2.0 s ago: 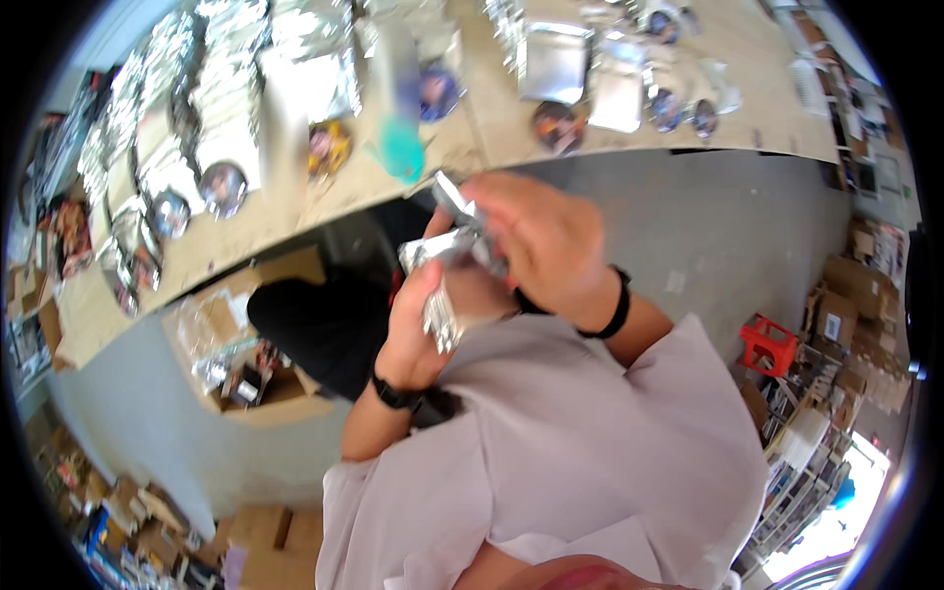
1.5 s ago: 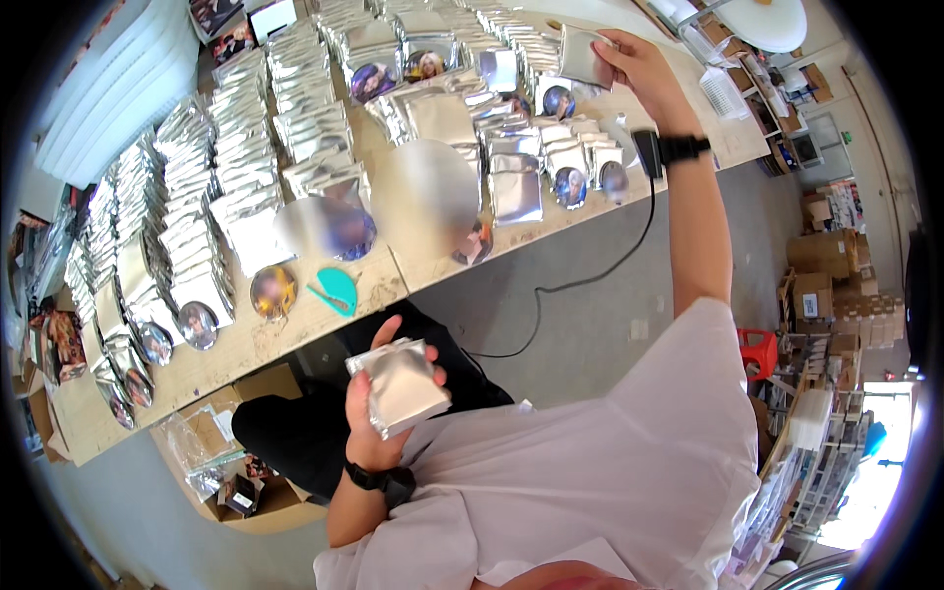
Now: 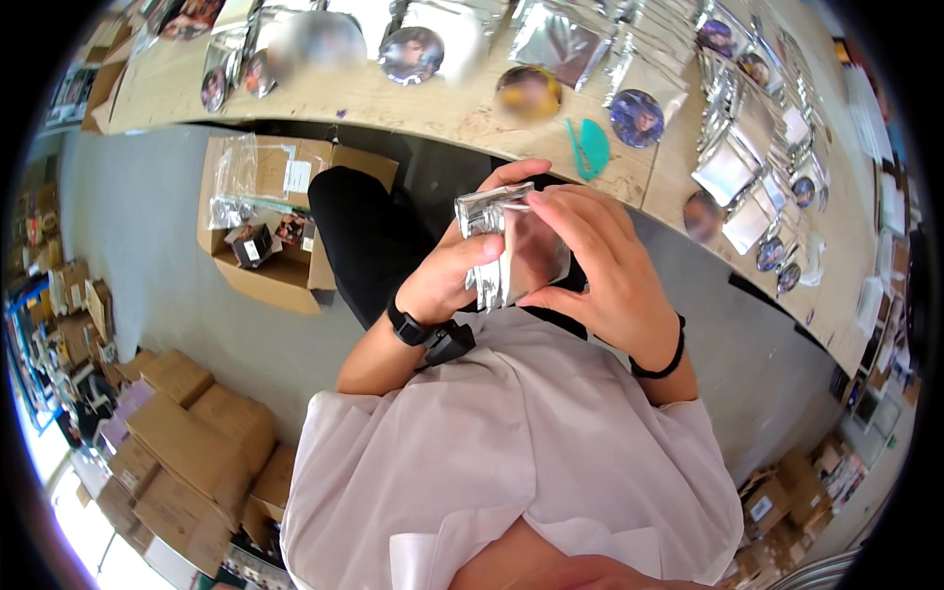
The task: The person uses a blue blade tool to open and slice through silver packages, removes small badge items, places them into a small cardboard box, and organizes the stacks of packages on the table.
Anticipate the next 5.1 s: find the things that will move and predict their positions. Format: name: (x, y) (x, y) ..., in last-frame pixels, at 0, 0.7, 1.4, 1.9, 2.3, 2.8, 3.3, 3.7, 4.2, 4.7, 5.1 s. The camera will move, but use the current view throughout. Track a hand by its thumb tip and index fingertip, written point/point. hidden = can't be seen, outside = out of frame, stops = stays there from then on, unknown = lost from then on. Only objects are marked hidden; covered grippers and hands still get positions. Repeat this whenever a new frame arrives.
handful of silver foil packets: (510, 245) (480, 275) (456, 274) (453, 276) (510, 261) (525, 244) (505, 243) (519, 262) (491, 294) (481, 289) (476, 288)
silver foil packet: hidden hidden (475, 286) (470, 289) (537, 282) (809, 167) (782, 138) hidden hidden hidden hidden
left hand: (501, 244)/(544, 166) (486, 346)/(515, 217) (448, 305)/(510, 210) (428, 290)/(492, 241) (506, 267)/(556, 220) (503, 218)/(561, 189) (479, 220)/(539, 191) (504, 297)/(555, 187) (483, 348)/(550, 220) (471, 334)/(529, 207) (467, 332)/(530, 209)
right hand: (532, 302)/(530, 202) (527, 290)/(528, 273) (509, 207)/(510, 202) (483, 259)/(477, 241) (577, 250)/(576, 242) (817, 152)/(814, 149) (795, 118)/(793, 107) (589, 276)/(594, 254) (535, 306)/(531, 297) (526, 294)/(525, 283) (522, 285)/(524, 277)

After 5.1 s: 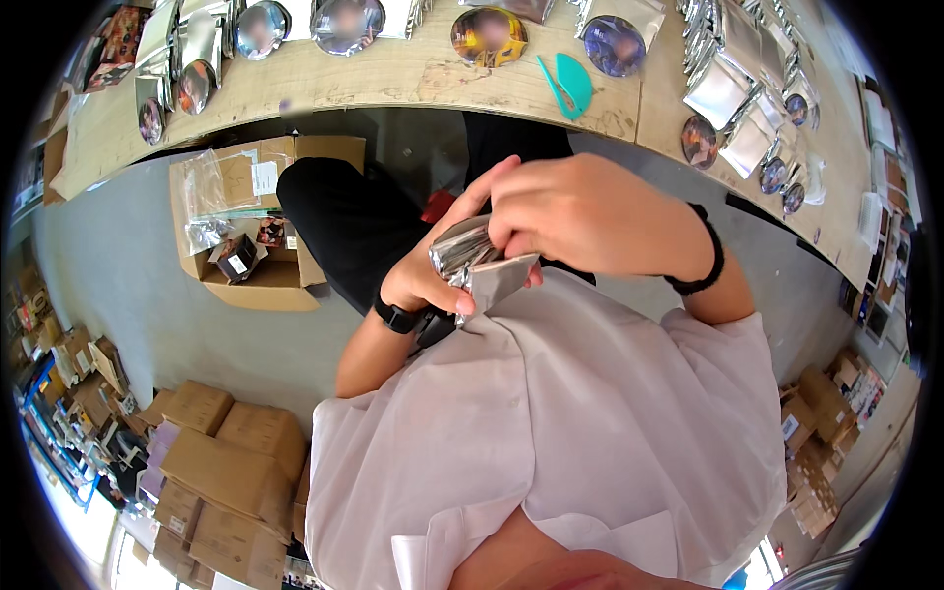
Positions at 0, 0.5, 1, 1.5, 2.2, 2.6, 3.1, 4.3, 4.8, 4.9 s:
handful of silver foil packets: (472, 258) (470, 247) (438, 211) (351, 158) (352, 165) (392, 240) (432, 278) (441, 246) (515, 215) (517, 219)
silver foil packet: (501, 280) (497, 261) (474, 216) outside outside stops
silver foil packet: hidden hidden hidden hidden hidden hidden hidden (465, 279) (557, 212) (594, 177)
left hand: (472, 310)/(514, 160) (468, 264)/(526, 172) (428, 205)/(486, 118) (317, 136)/(340, 69) (294, 165)/(364, 64) (389, 284)/(420, 121) (445, 340)/(471, 172) (422, 267)/(476, 152) (494, 205)/(569, 178) (490, 201)/(567, 164)
right hand: (522, 246)/(523, 237) (516, 182)/(518, 179) (495, 200)/(482, 170) outside (410, 86)/(377, 30) (447, 224)/(435, 210) (477, 262)/(470, 252) (486, 264)/(480, 244) (583, 175)/(591, 166) (621, 126)/(629, 121)

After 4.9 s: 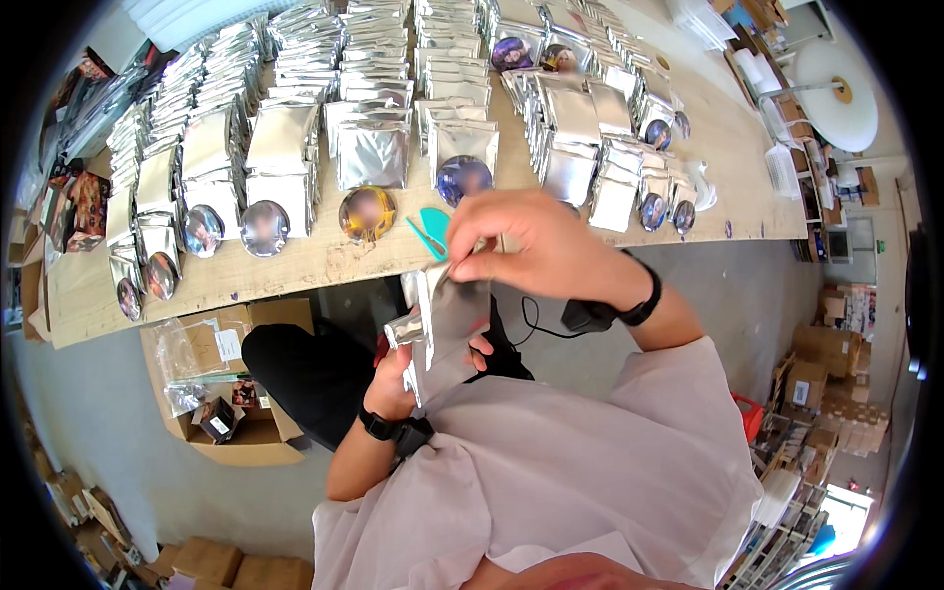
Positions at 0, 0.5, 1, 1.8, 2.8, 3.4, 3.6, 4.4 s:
handful of silver foil packets: (425, 354) (382, 355) (364, 357) (367, 363) (373, 371) (372, 398) (374, 396) (380, 362)
silver foil packet: (454, 313) (572, 73) (620, 7) (534, 15) hidden hidden hidden hidden
silver foil packet: hidden hidden hidden hidden (386, 382) (386, 402) (388, 396) (399, 359)
purple round picture badge: hidden hidden hidden hidden (387, 369) (370, 338) (363, 336) hidden
left hand: (396, 349)/(457, 295) (342, 355)/(387, 290) (325, 355)/(369, 296) (324, 353)/(357, 300) (374, 413)/(378, 300) (364, 419)/(384, 325) (365, 419)/(394, 330) (350, 373)/(421, 301)
right hand: (463, 265)/(468, 260) (578, 42)/(576, 45) outside (535, 1)/outside (444, 348)/(424, 340) (371, 307)/(372, 300) (365, 300)/(367, 295) (406, 323)/(405, 314)

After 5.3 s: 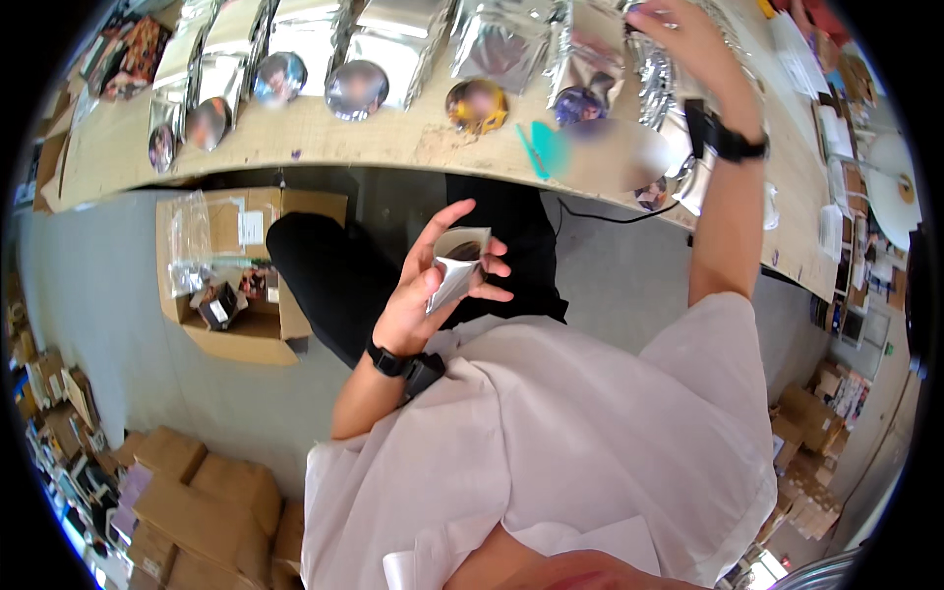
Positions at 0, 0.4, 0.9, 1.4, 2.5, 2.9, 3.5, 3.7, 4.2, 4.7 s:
handful of silver foil packets: (459, 265) (480, 292) (471, 284) (465, 290) (533, 4) (516, 1) stops
yellow round picture badge: (463, 252) (479, 227) (502, 190) hidden hidden hidden hidden hidden hidden hidden
empty printed cardboard box: (103, 62) (103, 62) (103, 62) (103, 62) (103, 62) (103, 62) (97, 62) hidden (66, 120) (66, 120)
left hand: (435, 273)/(474, 202) (470, 343)/(490, 205) (437, 281)/(493, 225) (427, 283)/(489, 217) (359, 228)/(374, 203) (177, 195)/(168, 179) (126, 64)/(115, 57) (92, 91)/(90, 93) (150, 50)/(118, 43) unknown
right hand: (638, 18)/(636, 4) (516, 290)/(510, 274) (531, 155)/(530, 150) (487, 258)/(478, 261) outside (595, 71)/(585, 42) (589, 228)/(582, 205) (581, 220)/(571, 200) (540, 213)/(536, 197) (510, 224)/(499, 203)

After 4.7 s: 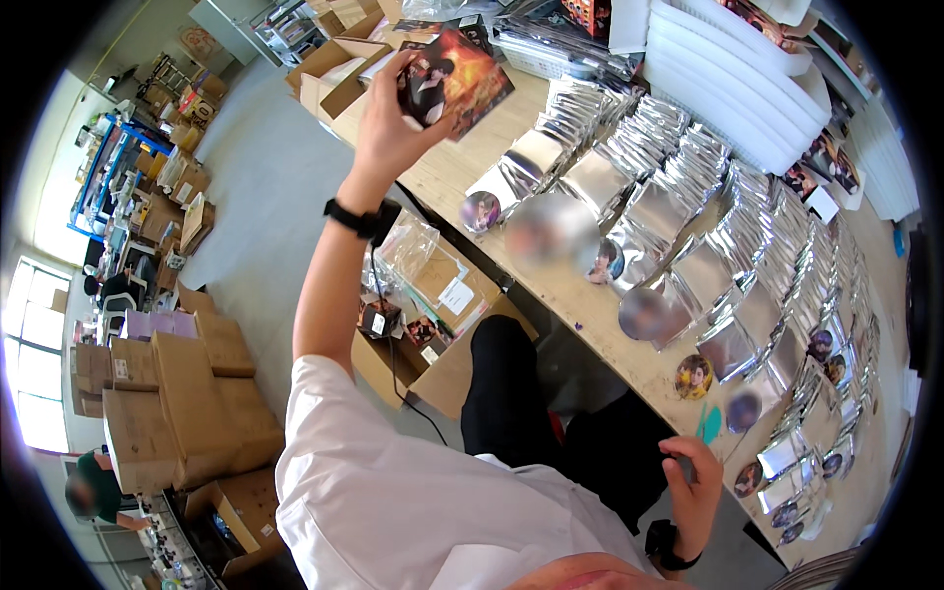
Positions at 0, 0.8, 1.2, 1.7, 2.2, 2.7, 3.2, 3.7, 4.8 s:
black and orange printed box: (453, 86) (634, 417) (642, 392) (645, 393) (643, 396) (655, 406) (636, 399) (632, 465) (583, 442)
left hand: (451, 119)/(410, 54) (602, 437)/(669, 388) (613, 429)/(648, 331) (626, 432)/(655, 350) (625, 441)/(655, 347) (623, 428)/(637, 345) (608, 438)/(639, 353) (608, 480)/(646, 429) (557, 479)/(566, 420)
right hand: (665, 465)/(669, 449) (625, 457)/(647, 417) (640, 430)/(657, 383) (638, 429)/(650, 383) (633, 435)/(642, 397) (704, 463)/(746, 441) (664, 465)/(690, 442) (649, 496)/(671, 462) (585, 509)/(601, 484)

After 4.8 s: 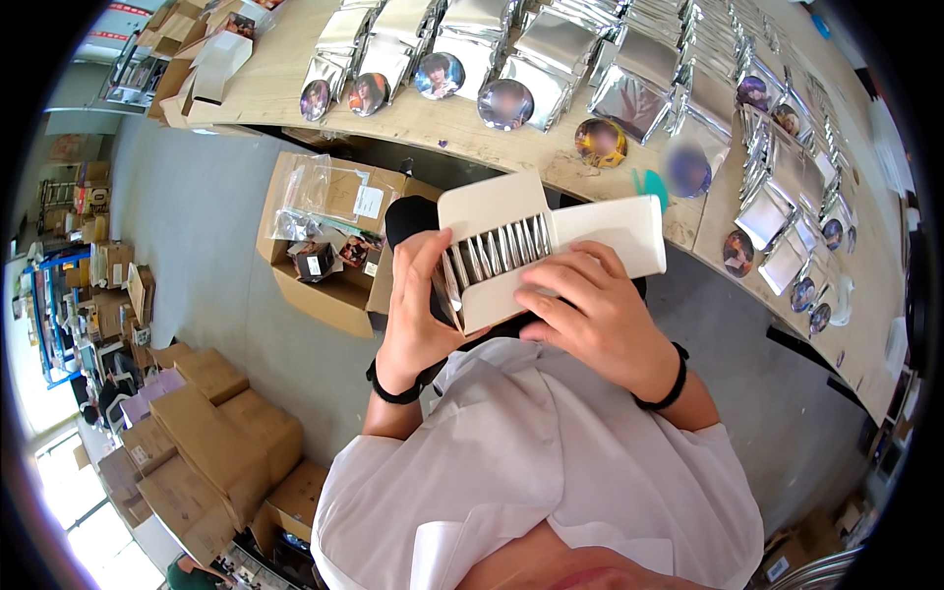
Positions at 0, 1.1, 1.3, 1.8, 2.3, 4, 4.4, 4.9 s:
black and orange printed box: (499, 258) (431, 251) (403, 255) (378, 254) (376, 253) (241, 87) (249, 82) (249, 82)
stack of sealed silver packets: (497, 251) (459, 243) (445, 256) (429, 252) (427, 256) (600, 255) (557, 200) (509, 218)
left hand: (496, 314)/(448, 231) (465, 277)/(400, 255) (453, 281)/(402, 272) (434, 278)/(393, 279) (419, 283)/(395, 279) (272, 86)/(216, 123) (385, 170)/(354, 137) (495, 216)/(462, 173)
right hand: (539, 337)/(533, 294) (473, 310)/(465, 279) (452, 300)/(448, 261) (431, 299)/(421, 259) (418, 299)/(402, 256) (627, 248)/(608, 195) (573, 214)/(599, 150) (496, 243)/(536, 210)

